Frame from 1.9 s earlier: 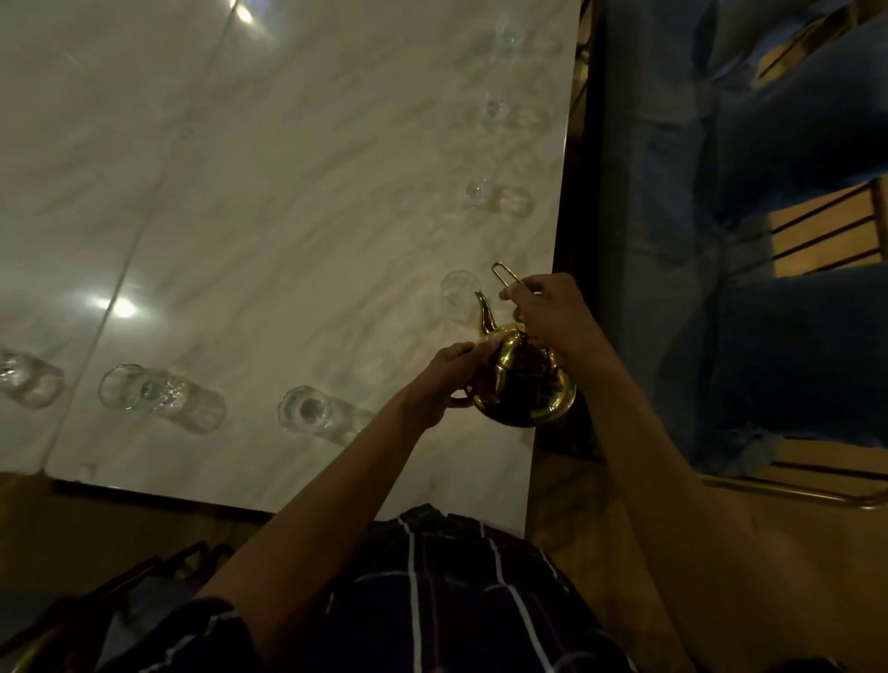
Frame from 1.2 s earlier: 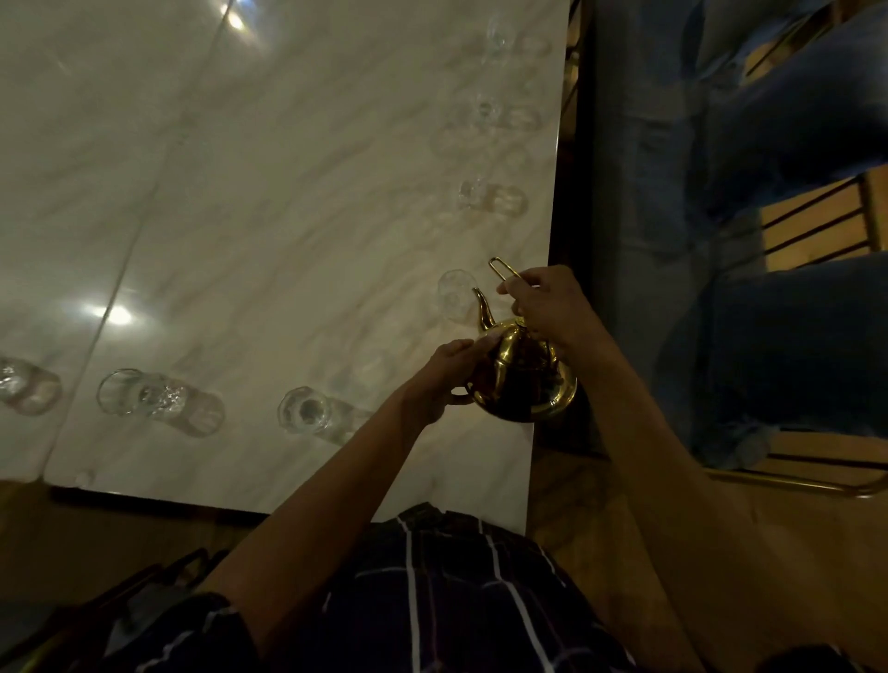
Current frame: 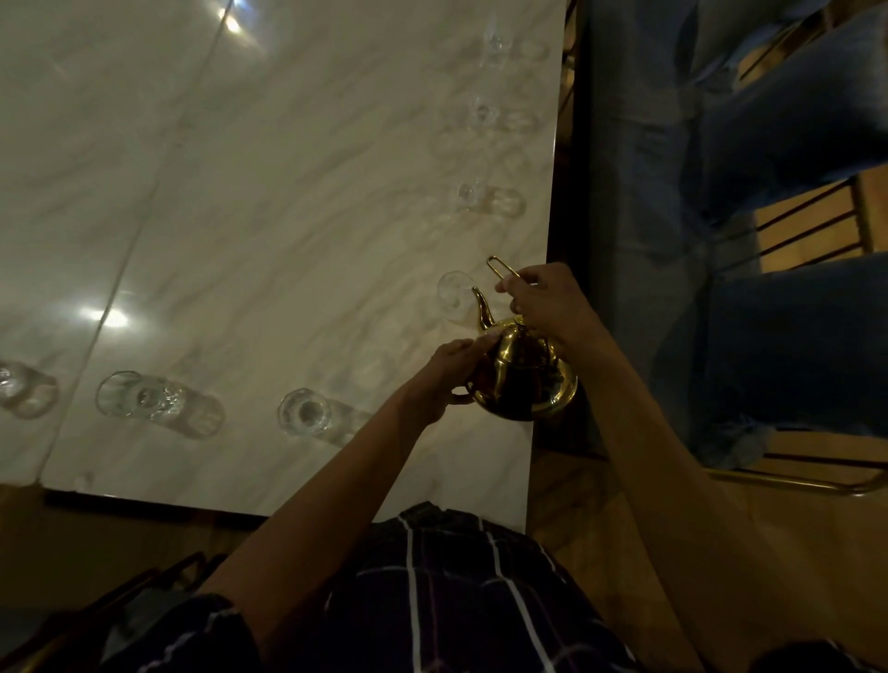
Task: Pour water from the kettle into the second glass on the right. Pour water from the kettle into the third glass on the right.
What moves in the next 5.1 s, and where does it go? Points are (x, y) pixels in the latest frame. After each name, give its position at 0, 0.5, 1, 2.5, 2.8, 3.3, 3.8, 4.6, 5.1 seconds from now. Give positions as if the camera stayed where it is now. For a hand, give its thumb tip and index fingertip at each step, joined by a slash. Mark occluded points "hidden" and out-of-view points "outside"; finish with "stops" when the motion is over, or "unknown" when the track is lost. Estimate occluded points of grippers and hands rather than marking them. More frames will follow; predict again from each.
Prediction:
gold metal kettle: (522, 369) (521, 369) (524, 371) (522, 372) (522, 372) (514, 369) (490, 387) (473, 470) (528, 400)
left hand: (494, 334)/(492, 352) (494, 334)/(492, 353) (494, 335)/(494, 355) (494, 335)/(496, 357) (493, 335)/(494, 357) (488, 331)/(488, 349) (472, 346)/(472, 355) (473, 419)/(462, 396) (515, 356)/(503, 348)
right hand: (510, 276)/(497, 285) (509, 278)/(496, 287) (507, 277)/(496, 288) (505, 278)/(494, 288) (504, 280)/(494, 289) (502, 279)/(490, 288) (503, 303)/(487, 307) (509, 399)/(490, 404) (557, 319)/(538, 323)

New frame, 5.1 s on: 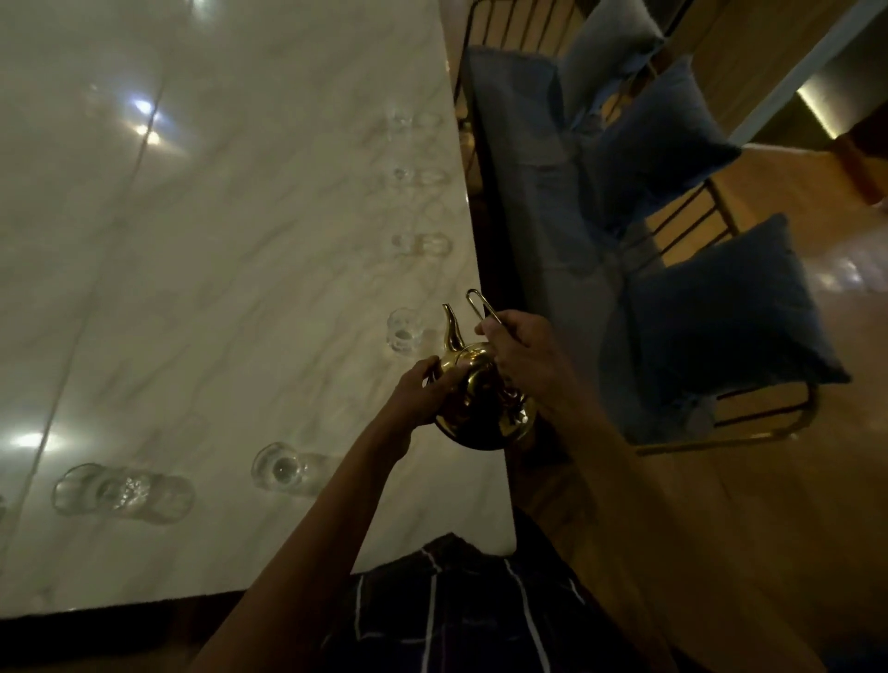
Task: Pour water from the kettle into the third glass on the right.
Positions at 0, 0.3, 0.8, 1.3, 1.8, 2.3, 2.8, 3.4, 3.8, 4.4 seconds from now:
gold metal kettle: (481, 395) (529, 351) (591, 332) (599, 321) (531, 227) (501, 184) (495, 188) (495, 185) (498, 183) (504, 181)
left hand: (463, 361)/(454, 361) (502, 326)/(482, 330) (562, 314)/(525, 316) (565, 302)/(539, 304) (509, 213)/(483, 228) (474, 184)/(468, 199) (468, 190)/(467, 210) (465, 185)/(468, 208) (467, 185)/(472, 205) (473, 180)/(476, 203)
right hand: (486, 317)/(473, 325) (523, 281)/(509, 293) (589, 268)/(582, 281) (599, 253)/(592, 265) (517, 169)/(508, 182) (462, 139)/(461, 154) (451, 147)/(451, 162) (445, 143)/(445, 160) (447, 140)/(446, 156) (452, 137)/(452, 153)

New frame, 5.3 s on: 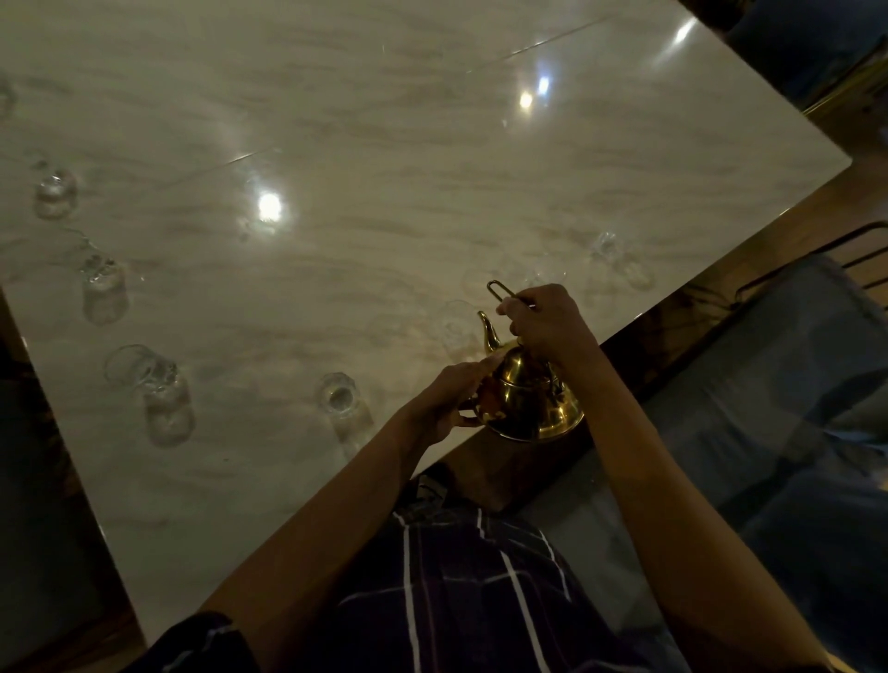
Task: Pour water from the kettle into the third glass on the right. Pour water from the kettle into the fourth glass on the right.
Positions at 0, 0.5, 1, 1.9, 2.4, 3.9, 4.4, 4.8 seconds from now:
gold metal kettle: (527, 391) (527, 390) (527, 390) (525, 390) (524, 391) (522, 388) (611, 332) (635, 307)
left hand: (502, 354)/(501, 375) (500, 352)/(499, 374) (501, 352)/(498, 375) (499, 352)/(498, 374) (497, 352)/(497, 374) (515, 350)/(503, 360) (595, 294)/(574, 305) (615, 271)/(601, 295)
right hand: (507, 299)/(504, 317) (505, 298)/(499, 310) (503, 296)/(500, 311) (502, 294)/(496, 308) (499, 297)/(497, 313) (553, 312)/(536, 317) (624, 243)/(609, 258) (632, 218)/(622, 240)

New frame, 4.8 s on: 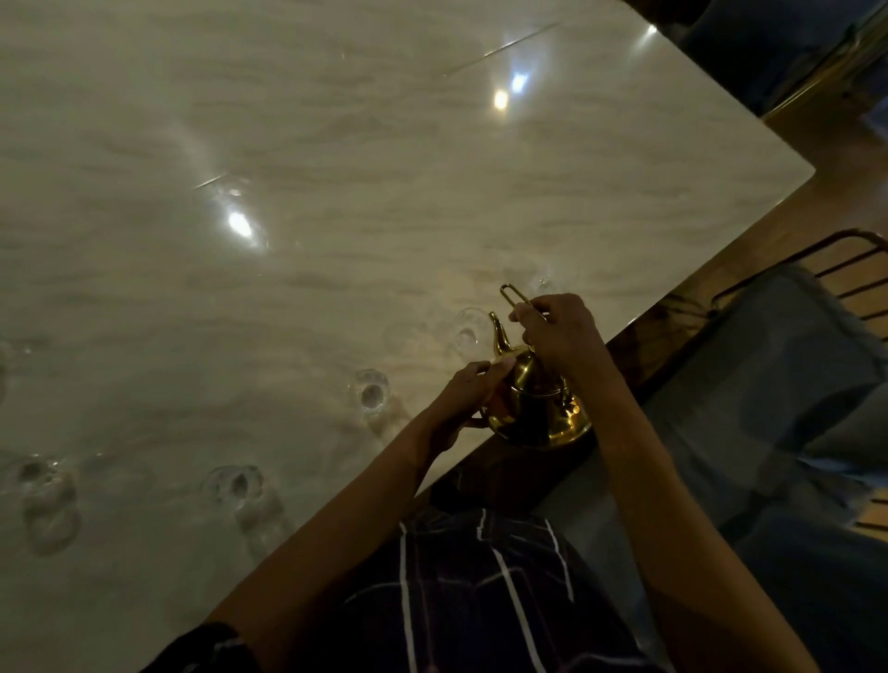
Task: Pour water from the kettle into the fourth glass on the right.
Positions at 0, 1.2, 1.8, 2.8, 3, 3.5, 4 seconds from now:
gold metal kettle: (536, 395) (544, 403) (546, 405) (552, 409) stops
left hand: (513, 353)/(510, 371) (516, 364)/(521, 390) (521, 365)/(524, 393) stops

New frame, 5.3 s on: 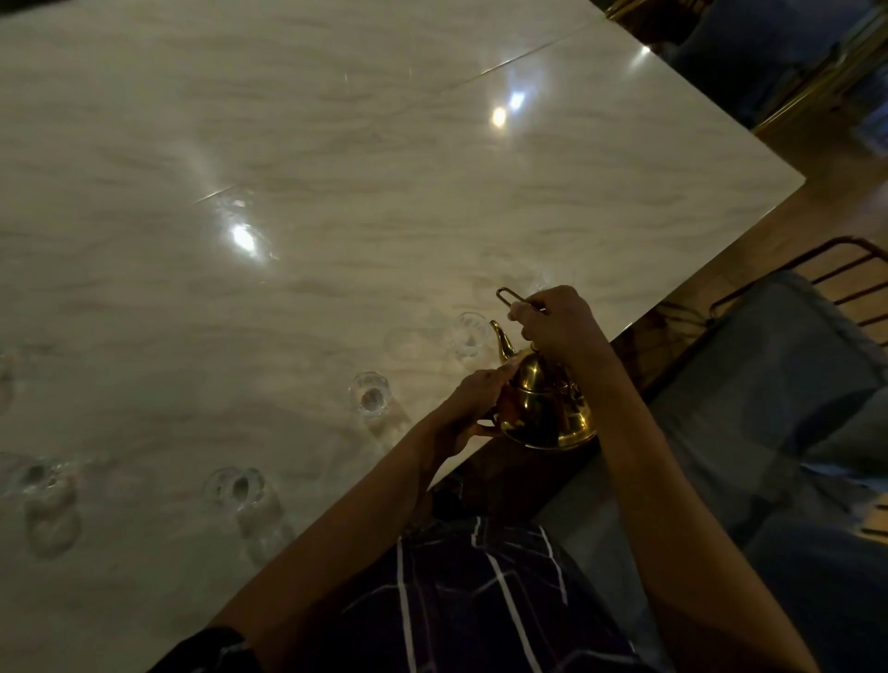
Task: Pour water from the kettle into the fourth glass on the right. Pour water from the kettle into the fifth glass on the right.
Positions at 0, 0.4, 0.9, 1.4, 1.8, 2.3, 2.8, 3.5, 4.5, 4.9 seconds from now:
gold metal kettle: (542, 397) (533, 400) (527, 379) (587, 343) (612, 323) (621, 316) (623, 315) (629, 316) (639, 317) (641, 314)
left hand: (514, 359)/(521, 387) (513, 365)/(505, 378) (511, 359)/(494, 346) (569, 318)/(545, 312) (592, 296)/(579, 303) (597, 287)/(592, 310) (602, 285)/(597, 310) (608, 284)/(605, 312) (620, 284)/(614, 315) (620, 282)/(615, 314)
right hand: (517, 303)/(515, 320) (519, 311)/(510, 323) (549, 303)/(534, 313) (610, 264)/(592, 270) (629, 234)/(612, 245) (623, 224)/(612, 239) (622, 224)/(613, 239) (626, 222)/(617, 238) (636, 221)/(628, 236) (638, 221)/(630, 235)

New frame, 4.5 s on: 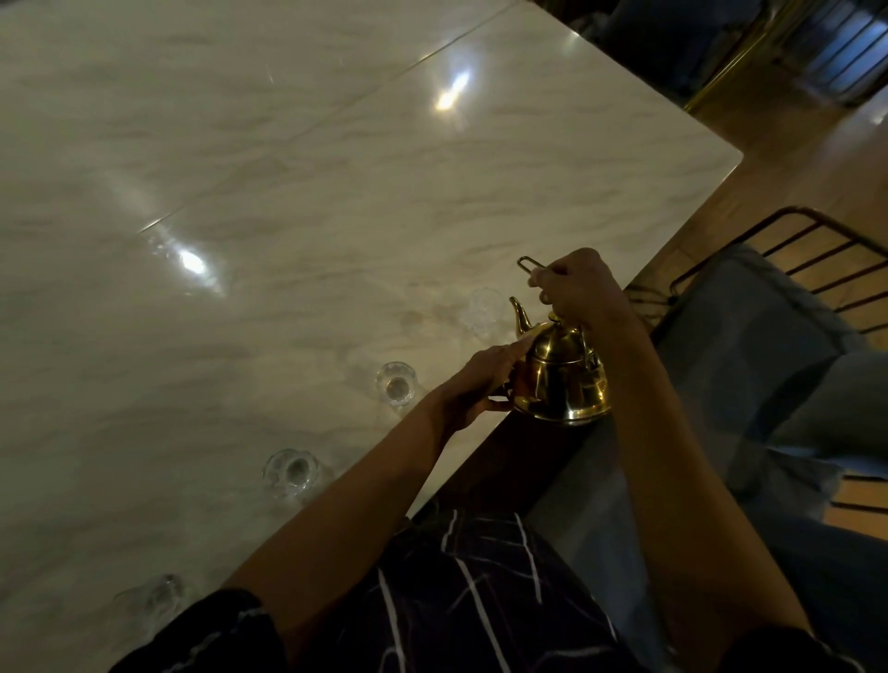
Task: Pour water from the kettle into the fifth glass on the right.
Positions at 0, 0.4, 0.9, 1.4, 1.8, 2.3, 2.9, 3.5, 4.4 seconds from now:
gold metal kettle: (556, 372) (559, 368) (561, 368) (562, 369) (561, 369) (561, 371) (561, 370) (556, 371) (390, 407)
left hand: (533, 335)/(535, 365) (533, 333)/(536, 363) (535, 331)/(537, 360) (536, 333)/(537, 363) (533, 334)/(536, 364) (532, 335)/(535, 366) (534, 334)/(536, 366) (530, 339)/(529, 355) (367, 388)/(352, 371)
right hand: (538, 267)/(535, 281) (540, 267)/(537, 281) (542, 265)/(536, 280) (540, 266)/(535, 280) (540, 268)/(534, 281) (539, 267)/(535, 281) (539, 267)/(534, 280) (546, 269)/(536, 280) (361, 338)/(355, 357)

